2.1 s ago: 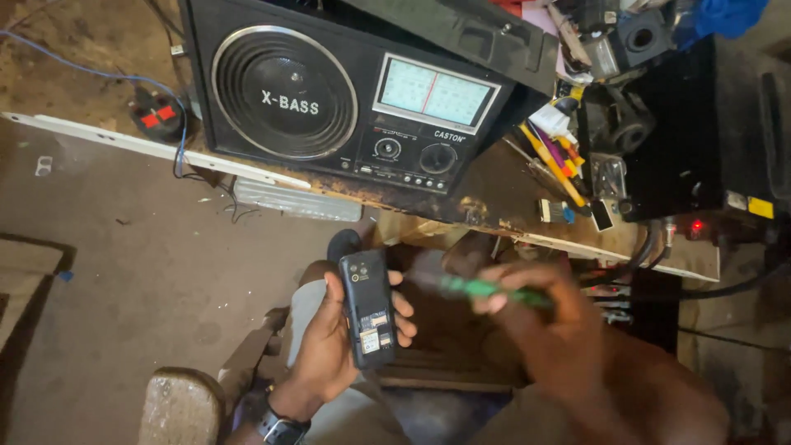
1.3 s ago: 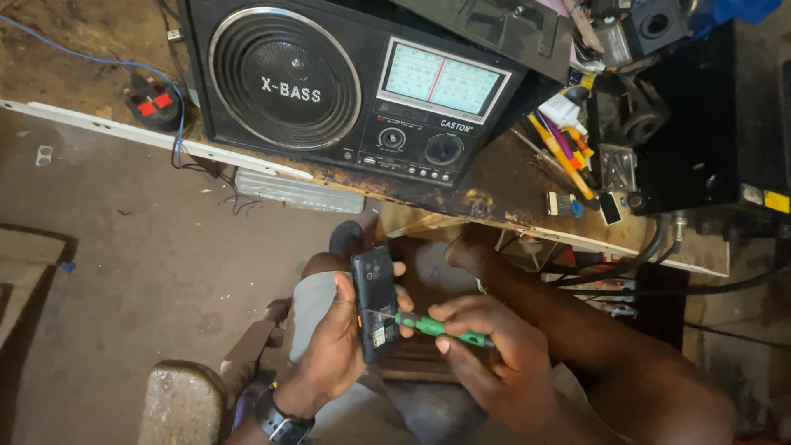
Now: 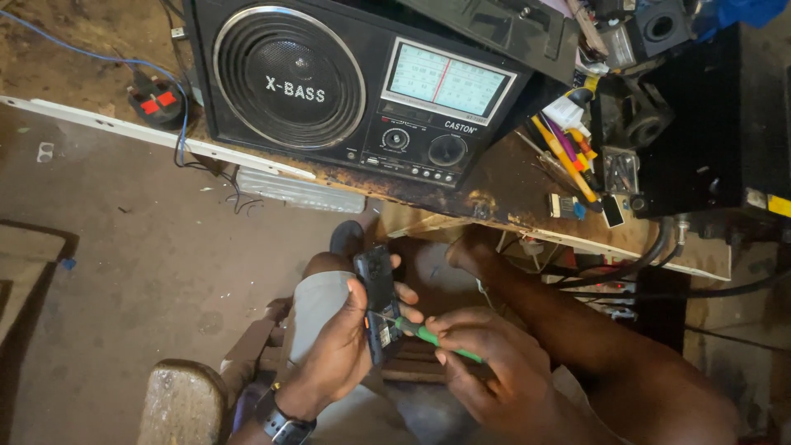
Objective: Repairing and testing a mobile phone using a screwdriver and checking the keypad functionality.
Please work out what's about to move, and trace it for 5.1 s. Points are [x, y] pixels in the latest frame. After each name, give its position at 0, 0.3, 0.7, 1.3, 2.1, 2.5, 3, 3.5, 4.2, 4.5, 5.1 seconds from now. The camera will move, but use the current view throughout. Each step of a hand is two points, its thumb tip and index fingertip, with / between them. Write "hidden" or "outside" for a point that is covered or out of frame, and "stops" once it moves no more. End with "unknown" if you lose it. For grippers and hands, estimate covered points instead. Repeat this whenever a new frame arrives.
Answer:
left hand: [351, 282]/[399, 262] [350, 281]/[401, 261] [351, 286]/[401, 262] [356, 289]/[402, 261] [350, 288]/[407, 263] [343, 285]/[411, 267] [339, 283]/[405, 261] stops
right hand: [443, 349]/[442, 340] [442, 351]/[441, 343] [444, 348]/[446, 333] [445, 348]/[446, 333] [448, 352]/[451, 335] [454, 355]/[452, 338] [452, 368]/[446, 352] [447, 356]/[446, 347] [449, 361]/[443, 349] stops

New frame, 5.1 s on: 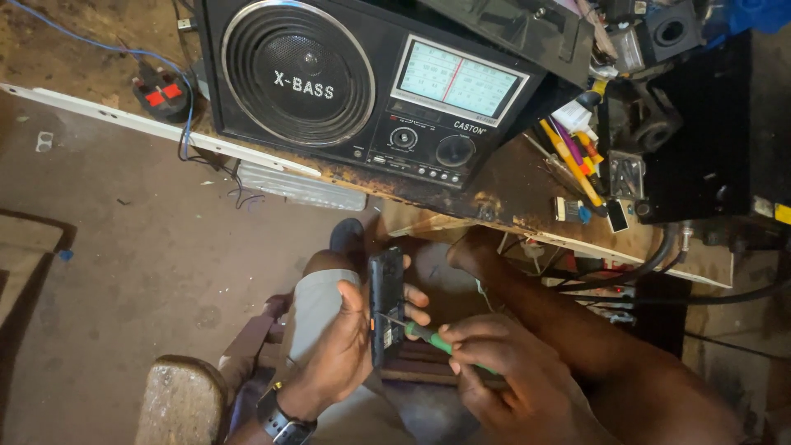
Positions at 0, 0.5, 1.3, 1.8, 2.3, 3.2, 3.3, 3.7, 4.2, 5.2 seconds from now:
green-handled screwdriver: [440, 342] [436, 338] [437, 337] [441, 337] [432, 338] [457, 339] [482, 295] [547, 177] [523, 168] [523, 168]
left hand: [342, 284]/[409, 263] [346, 286]/[417, 274] [348, 288]/[422, 298] [352, 289]/[412, 270] [357, 289]/[416, 272] [358, 284]/[405, 278] [358, 278]/[401, 268] [363, 275]/[419, 273] stops
right hand: [456, 368]/[454, 353] [453, 366]/[452, 352] [438, 356]/[445, 338] [436, 351]/[451, 340] [433, 359]/[446, 344] [475, 355]/[466, 356] [592, 379]/[557, 283] [567, 214]/[555, 190] [621, 211]/[612, 216] [563, 203]/[585, 210]

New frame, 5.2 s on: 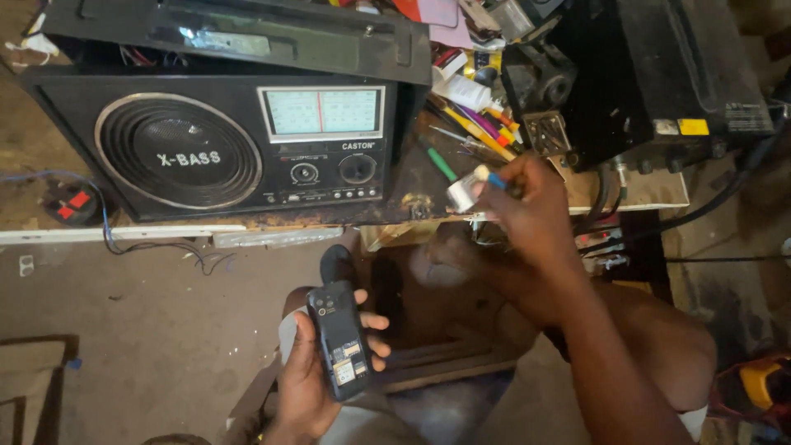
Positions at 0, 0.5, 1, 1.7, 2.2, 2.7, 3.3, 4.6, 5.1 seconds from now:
black keypad mobile phone: [340, 340] [351, 338] [351, 338] [352, 337] [353, 336] [349, 338] [339, 333] [347, 322] [348, 312]
phone battery with blue tab: [471, 189] [362, 353] [355, 359] [350, 361] [352, 360] [352, 361] [341, 352] hidden hidden
left hand: [299, 314]/[363, 295] [321, 316]/[376, 327] [342, 328]/[367, 303] [351, 332]/[367, 313] [352, 333]/[369, 305] [352, 337]/[369, 312] [341, 346]/[350, 316] [334, 313]/[340, 312] [332, 321]/[338, 315]
right hand: [474, 187]/[497, 187] [366, 355]/[376, 347] [361, 358]/[367, 349] [358, 354]/[359, 351] [359, 344]/[351, 342] [359, 346]/[353, 347] [364, 357]/[335, 330] [361, 342]/[346, 320] [365, 326]/[358, 331]

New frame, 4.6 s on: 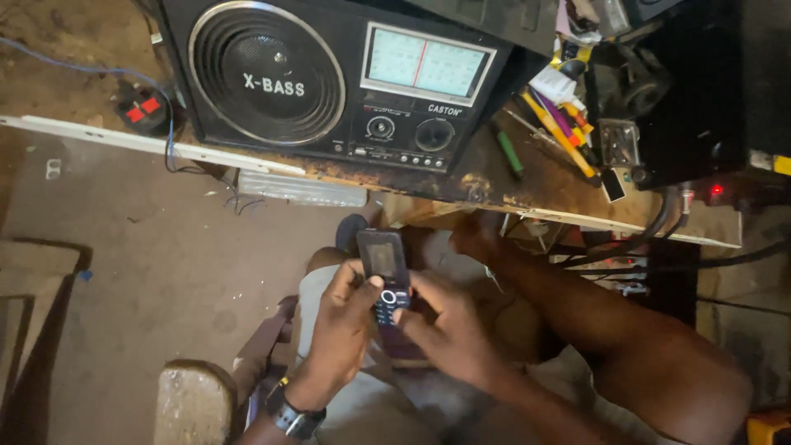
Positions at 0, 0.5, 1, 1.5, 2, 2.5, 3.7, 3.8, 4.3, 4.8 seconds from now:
left hand: [378, 277]/[381, 277] [377, 284]/[380, 280] [375, 287]/[387, 270] [378, 285]/[393, 266] [380, 280]/[392, 268] [384, 282]/[392, 273] [380, 284]/[401, 279] stops
right hand: [400, 312]/[387, 286] [409, 296]/[397, 300] [412, 297]/[400, 302] [411, 297]/[397, 297] [408, 299]/[392, 293] [405, 300]/[388, 298] [408, 307]/[399, 309] [414, 300]/[403, 313] [407, 304]/[398, 309] [411, 307]/[401, 314]

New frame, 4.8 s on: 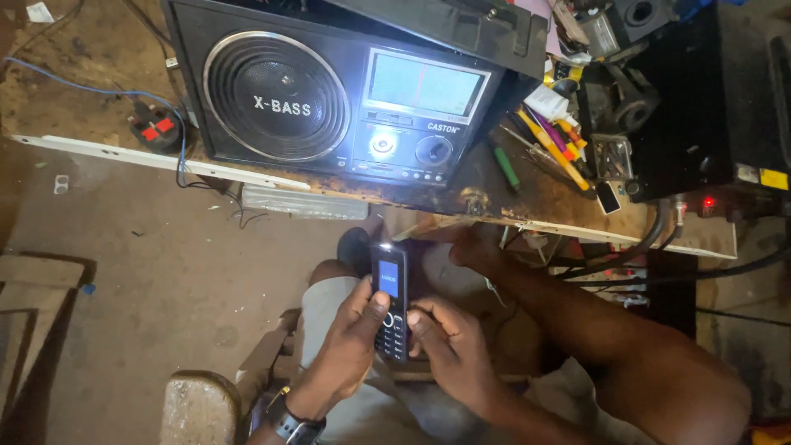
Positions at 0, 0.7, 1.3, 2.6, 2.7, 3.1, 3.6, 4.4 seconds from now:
left hand: [384, 294]/[404, 290] [384, 292]/[400, 287] [375, 289]/[375, 293] [375, 316]/[399, 282] stops
right hand: [414, 316]/[404, 323] [413, 315]/[402, 320] [408, 311]/[391, 314] [411, 317]/[380, 325] [408, 320]/[380, 327] [401, 327]/[376, 326] stops

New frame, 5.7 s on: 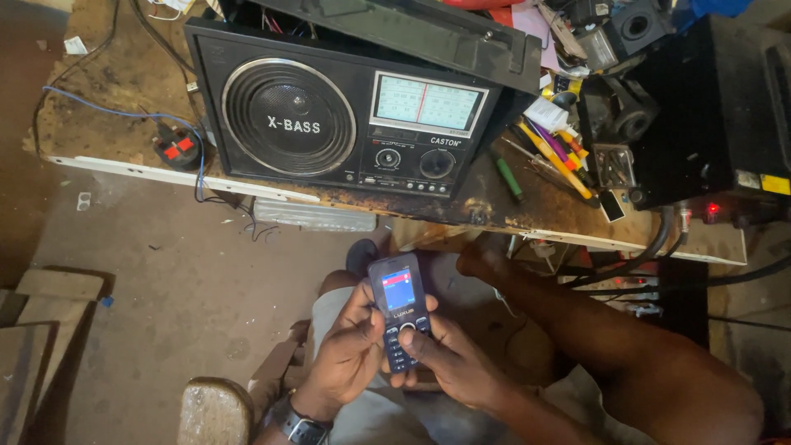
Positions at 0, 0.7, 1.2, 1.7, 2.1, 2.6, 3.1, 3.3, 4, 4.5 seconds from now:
right hand: [404, 333]/[378, 326] [404, 333]/[378, 327] [403, 334]/[378, 326] [404, 334]/[379, 332] [404, 332]/[379, 329] [403, 333]/[386, 338] [405, 333]/[386, 341] [404, 334]/[381, 332] stops

